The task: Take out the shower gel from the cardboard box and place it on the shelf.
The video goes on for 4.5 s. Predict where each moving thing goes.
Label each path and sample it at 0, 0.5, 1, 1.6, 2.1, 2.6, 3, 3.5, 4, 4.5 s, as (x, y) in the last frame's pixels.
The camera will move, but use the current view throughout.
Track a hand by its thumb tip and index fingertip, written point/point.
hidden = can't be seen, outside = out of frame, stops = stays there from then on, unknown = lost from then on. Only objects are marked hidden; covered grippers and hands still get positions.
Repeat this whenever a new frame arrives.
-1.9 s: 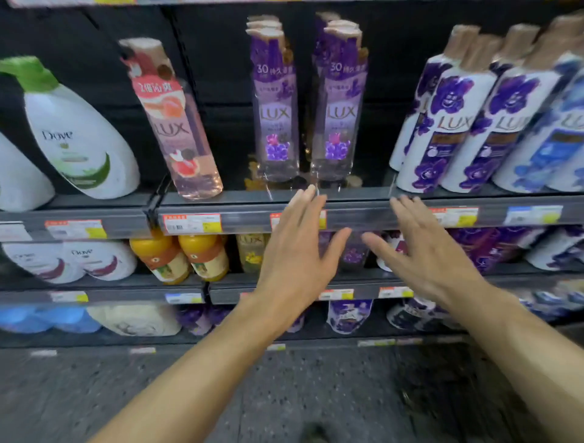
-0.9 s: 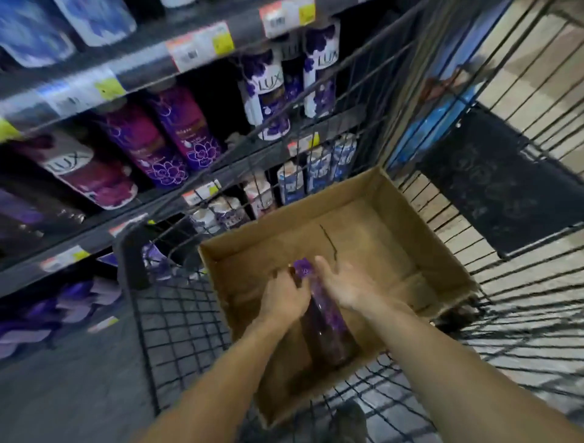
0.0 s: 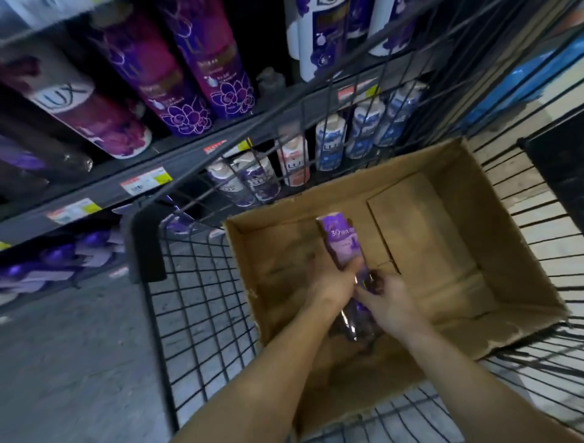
purple LUX pump bottle: (349, 277) (327, 239) outside hidden hidden outside outside outside stops
left hand: (360, 258)/(337, 241) (340, 230)/(320, 197) outside unknown
right hand: (343, 285)/(355, 291) (326, 264)/(344, 253) outside outside unknown

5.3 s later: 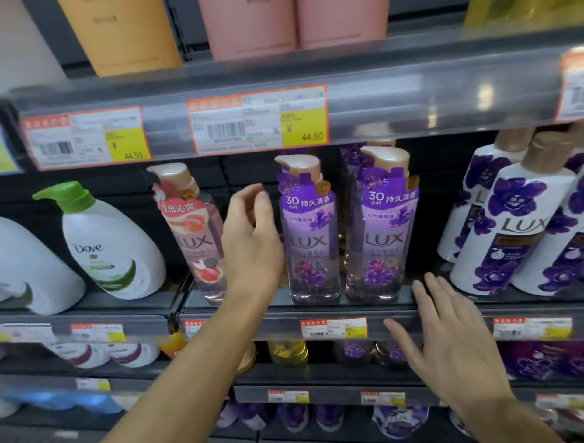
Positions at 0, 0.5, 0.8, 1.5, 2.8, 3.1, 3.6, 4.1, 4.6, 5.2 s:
purple LUX pump bottle: hidden hidden hidden hidden (281, 180) (281, 180) (281, 180) (281, 180) (283, 180) (292, 191)
left hand: (262, 191)/(265, 182) (271, 175)/(251, 150) (282, 186)/(268, 153) (300, 195)/(285, 169) (279, 192)/(273, 168) (275, 161)/(264, 139) (280, 154)/(265, 144) (287, 151)/(273, 141) (295, 157)/(287, 150) (301, 165)/(295, 155)
right hand: (391, 324)/(424, 297) (390, 324)/(423, 294) (389, 323)/(425, 295) (383, 316)/(413, 267) (389, 323)/(426, 291) (389, 321)/(427, 293) (390, 321)/(427, 291) (384, 311)/(421, 288) (380, 309)/(416, 285) (390, 318)/(427, 288)

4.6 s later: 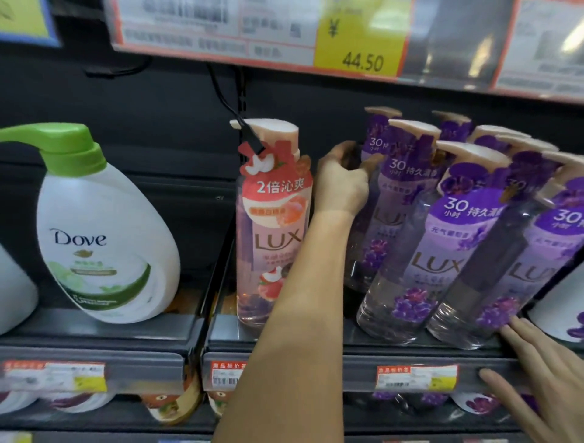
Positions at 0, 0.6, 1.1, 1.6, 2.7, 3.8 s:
purple LUX pump bottle: (432, 248) (432, 248) (432, 248) (432, 248) (437, 245) (449, 250)
purple LUX pump bottle: (370, 181) (382, 196) (382, 196) (396, 192) (396, 192) hidden
left hand: (377, 156)/(358, 148) (394, 166)/(373, 153) (393, 168)/(380, 158) (397, 194)/(388, 178) (440, 248)/(410, 210) (461, 320)/(447, 238)
right hand: (473, 354)/(493, 323) (483, 366)/(502, 328) (482, 370)/(501, 331) (483, 366)/(501, 334) (484, 369)/(503, 334) (499, 365)/(506, 307)

